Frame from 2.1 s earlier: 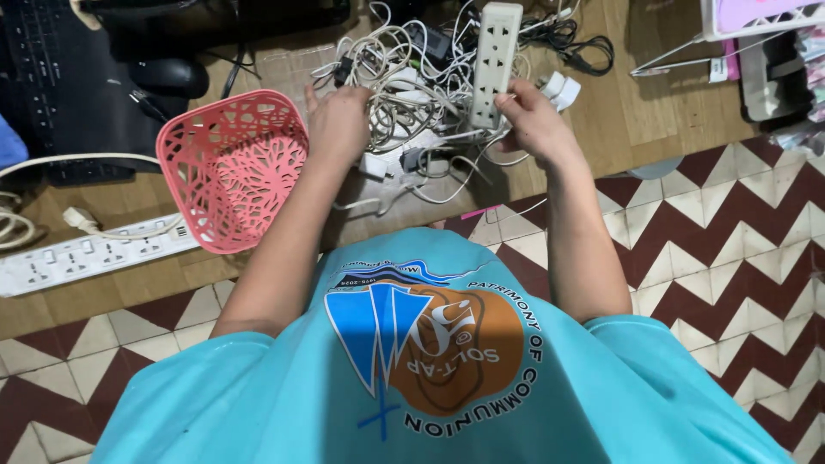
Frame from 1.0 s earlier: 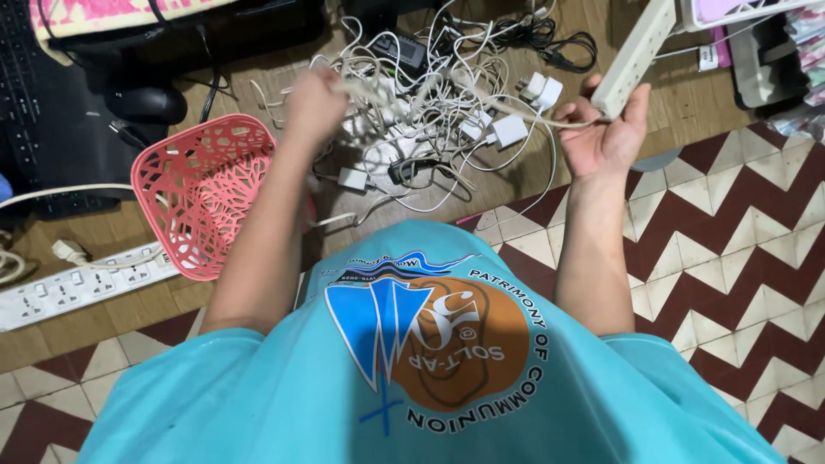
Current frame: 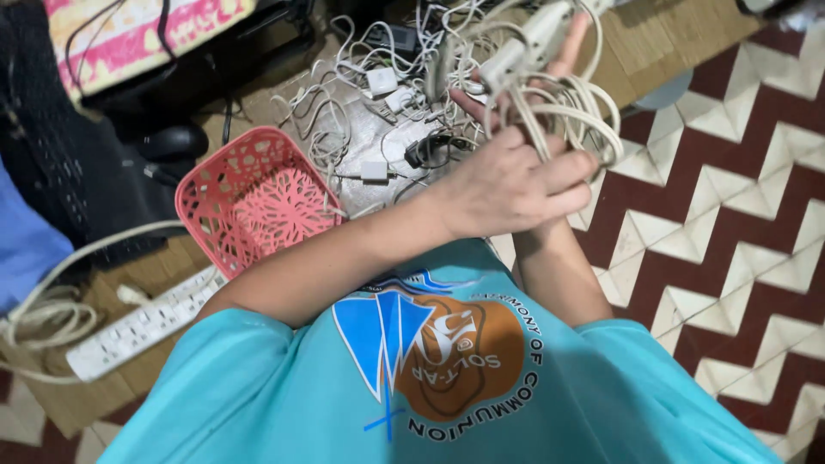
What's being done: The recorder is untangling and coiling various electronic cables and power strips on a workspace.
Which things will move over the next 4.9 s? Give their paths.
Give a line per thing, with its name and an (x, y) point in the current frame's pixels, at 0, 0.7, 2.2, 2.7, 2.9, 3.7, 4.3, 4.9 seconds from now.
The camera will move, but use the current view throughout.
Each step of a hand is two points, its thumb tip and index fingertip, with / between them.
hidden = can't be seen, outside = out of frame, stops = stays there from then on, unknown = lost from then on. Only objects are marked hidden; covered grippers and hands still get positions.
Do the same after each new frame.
cream power strip with cord: (531, 43) outside outside stops
black power cable: (526, 4) (526, 4) outside outside outside outside outside outside
left hand: (563, 189)/(576, 181) (687, 82)/(708, 76) (514, 42)/(494, 48) (472, 68)/(461, 65) (479, 62)/(464, 58) outside outside outside
right hand: (532, 79)/(585, 25) (729, 14)/outside (581, 16)/outside outside outside outside outside outside

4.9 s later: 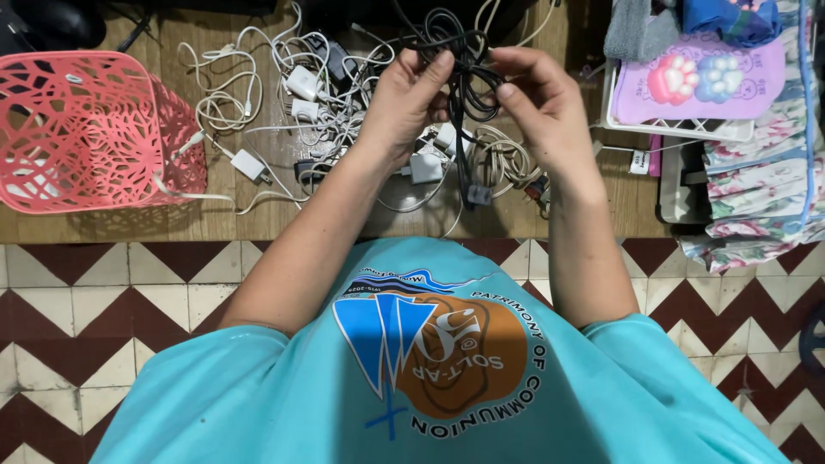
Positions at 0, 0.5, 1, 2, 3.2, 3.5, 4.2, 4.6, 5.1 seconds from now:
black power cable: (462, 64) (441, 72) (453, 70) (461, 59) (456, 58) (460, 58) (456, 61) (464, 58) (462, 67)
left hand: (450, 59)/(448, 61) (452, 78)/(446, 48) (455, 109)/(465, 57) (445, 96)/(452, 17) (462, 109)/(456, 35) (461, 108)/(461, 48) (466, 106)/(456, 50) (463, 102)/(465, 69) (466, 98)/(462, 74)
right hand: (503, 86)/(503, 55) (466, 102)/(464, 69) (471, 100)/(468, 92) (453, 91)/(462, 92) (474, 88)/(475, 86) (470, 86)/(482, 86) (468, 90)/(473, 88) (480, 91)/(495, 89) (492, 96)/(502, 83)

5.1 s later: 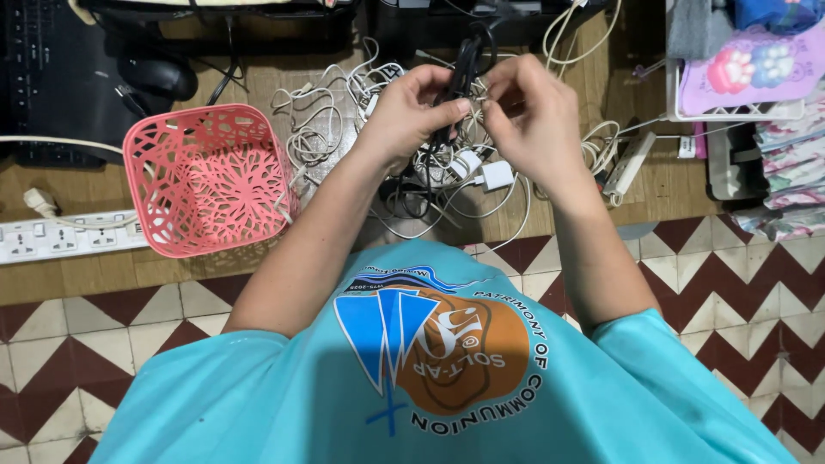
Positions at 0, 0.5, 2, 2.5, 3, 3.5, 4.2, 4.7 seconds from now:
black power cable: (462, 77) (485, 71) (497, 66) (593, 11) (558, 21) (469, 40) (452, 29) (447, 25)
left hand: (468, 106)/(463, 85) (468, 78)/(474, 100) (399, 42)/(423, 64) (253, 65)/(276, 75) (368, 57)/(363, 35) (474, 51)/(493, 13) (431, 16)/(461, 22) (428, 15)/outside
right hand: (491, 102)/(499, 89) (534, 40)/(530, 46) (587, 9)/(579, 21) outside outside outside (470, 41)/(481, 21) (466, 44)/(481, 18)

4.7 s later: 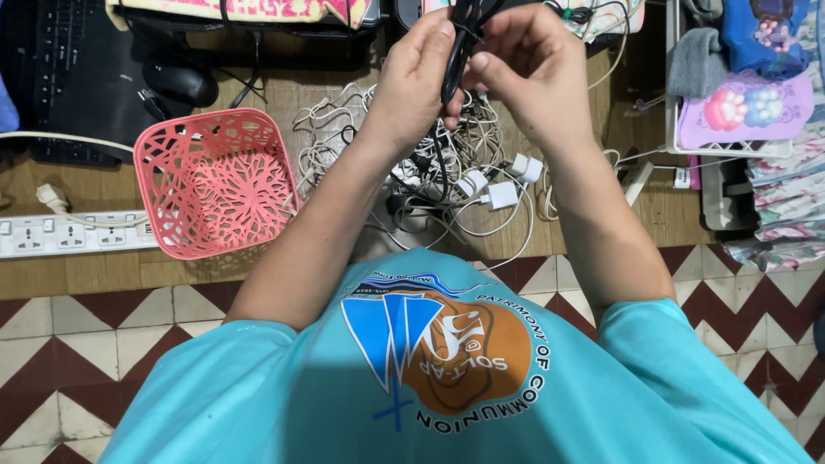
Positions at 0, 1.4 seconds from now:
black power cable: (463, 39) (452, 53)
left hand: (445, 28)/(472, 13) (436, 61)/(450, 53)
right hand: (479, 57)/(495, 33) (469, 75)/(468, 72)

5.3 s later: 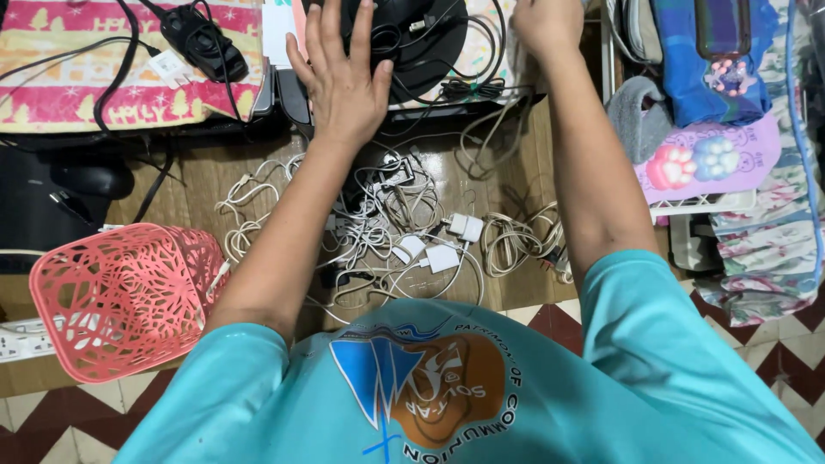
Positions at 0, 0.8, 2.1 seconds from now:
beige cable: (505, 110) (621, 142) (477, 143)
left hand: (387, 60)/(360, 1) (385, 67)/(364, 19) (418, 145)/(447, 138)
right hand: outside (759, 90)/(733, 94) (517, 138)/(508, 126)

